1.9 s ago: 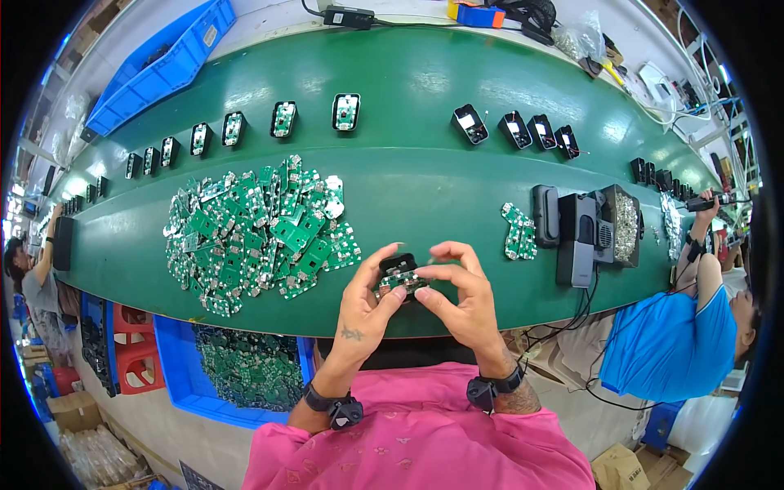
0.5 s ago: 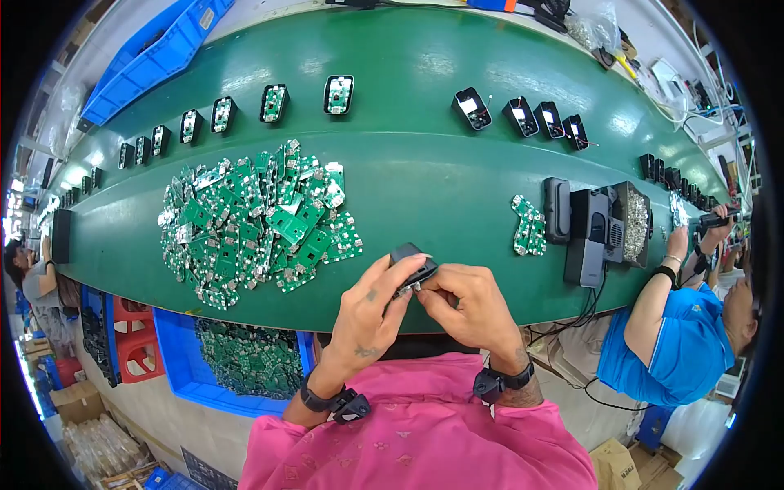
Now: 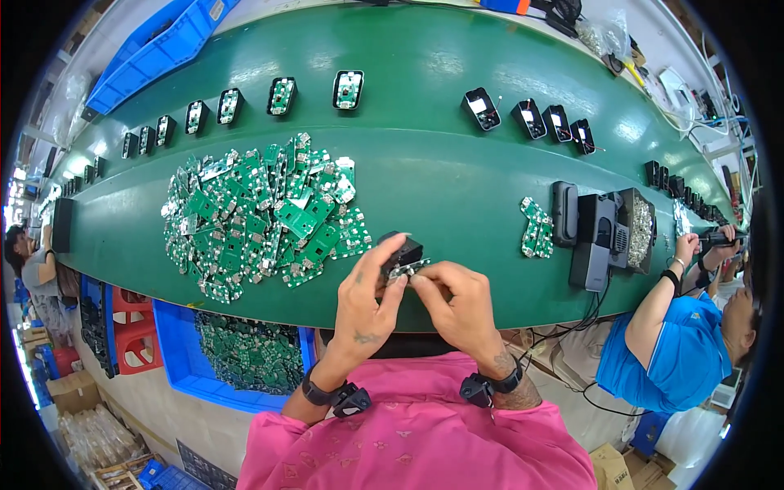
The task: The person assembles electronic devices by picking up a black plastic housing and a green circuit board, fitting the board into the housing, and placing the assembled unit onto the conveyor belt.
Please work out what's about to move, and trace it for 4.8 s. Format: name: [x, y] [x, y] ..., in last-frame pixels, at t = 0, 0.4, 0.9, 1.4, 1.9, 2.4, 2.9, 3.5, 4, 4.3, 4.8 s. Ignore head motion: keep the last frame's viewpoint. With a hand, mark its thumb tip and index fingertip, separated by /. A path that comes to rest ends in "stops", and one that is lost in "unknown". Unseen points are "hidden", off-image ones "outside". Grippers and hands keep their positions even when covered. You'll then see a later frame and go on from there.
black plastic housing: [402, 251] [407, 260] [413, 268] [410, 264] [407, 265] [406, 265] [381, 207] [366, 93] stops
green circuit board: [407, 269] [414, 283] [414, 304] [410, 285] [407, 270] [406, 266] [381, 207] [366, 93] stops
black plastic housing: [481, 109] [481, 109] [481, 109] [481, 109] [481, 109] [481, 109] [481, 109] [457, 98] [422, 263] [410, 261] [417, 267]
left hand: [401, 273]/[400, 237] [405, 293]/[408, 247] [421, 295]/[418, 254] [384, 283]/[398, 242] [398, 272]/[398, 236] [395, 262]/[400, 239] [367, 226]/[346, 190] [402, 263]/[387, 232] [407, 278]/[401, 248] [402, 278]/[399, 269] [404, 274]/[404, 267]
right hand: [420, 282]/[426, 282] [433, 280]/[434, 273] [429, 289]/[432, 302] [415, 280]/[428, 297] [413, 271]/[421, 283] [410, 267]/[407, 231] [392, 202]/[384, 171] [449, 104]/[464, 94] [406, 278]/[409, 256] [516, 250]/[529, 240] [535, 255]/[549, 245]

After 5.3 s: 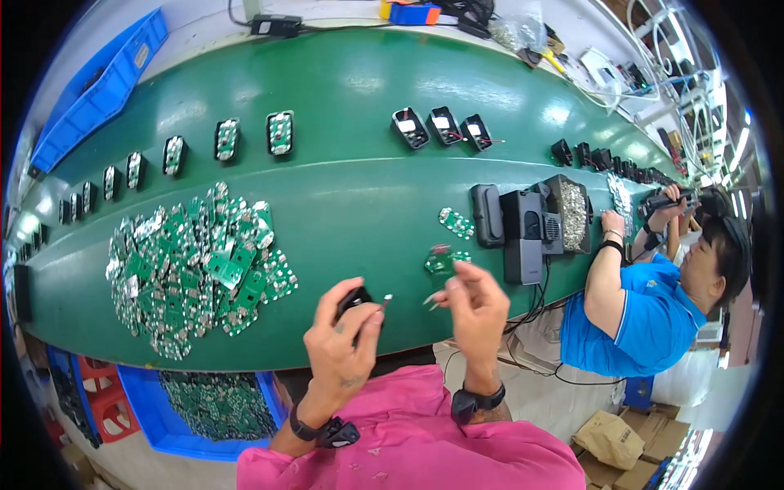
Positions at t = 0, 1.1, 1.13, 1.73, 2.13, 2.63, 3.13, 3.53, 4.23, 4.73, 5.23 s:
black plastic housing: [355, 305] [345, 291] [345, 291] [352, 299] [343, 295] [343, 302] [338, 297] [332, 293] [333, 292] [307, 294] [310, 297]
green circuit board: [447, 262] [364, 306] [364, 307] [358, 313] [361, 302] [359, 313] [352, 309] [350, 304] [349, 319] [323, 297] [321, 297]
left hand: [374, 315]/[374, 307] [363, 316]/[343, 270] [363, 316]/[343, 270] [368, 317]/[353, 274] [360, 314]/[331, 270] [350, 321]/[339, 274] [346, 317]/[334, 276] [355, 322]/[329, 271] [337, 308]/[332, 274] [317, 306]/[304, 266] [314, 291]/[312, 269]
right hand: [452, 282]/[453, 264] [386, 319]/[382, 313] [386, 319]/[381, 313] [375, 310]/[367, 298] [381, 309]/[382, 305] [376, 324]/[380, 322] [365, 316]/[367, 315] [363, 298]/[366, 294] [354, 316]/[362, 320] [331, 293]/[350, 303] [329, 294]/[324, 261]

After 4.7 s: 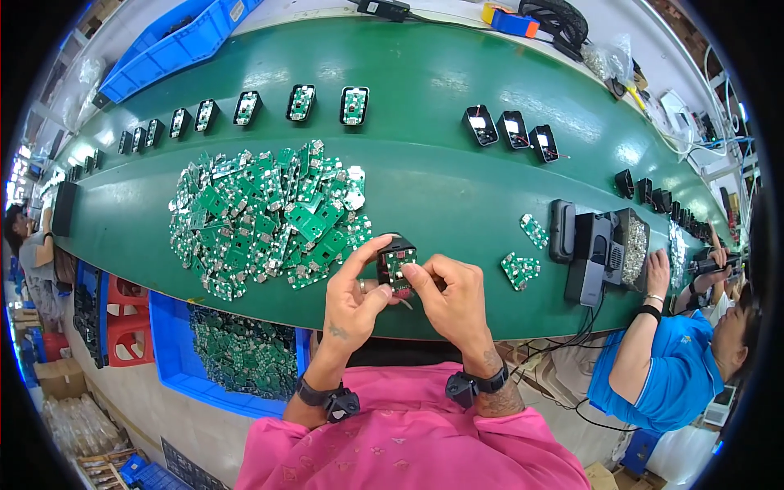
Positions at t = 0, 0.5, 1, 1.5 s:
left hand: [391, 278]/[387, 236] [391, 262]/[392, 241] [394, 257]/[395, 236] [395, 255]/[398, 237]
right hand: [408, 267]/[422, 282] [405, 269]/[407, 236] [414, 264]/[412, 231] [410, 263]/[406, 234]

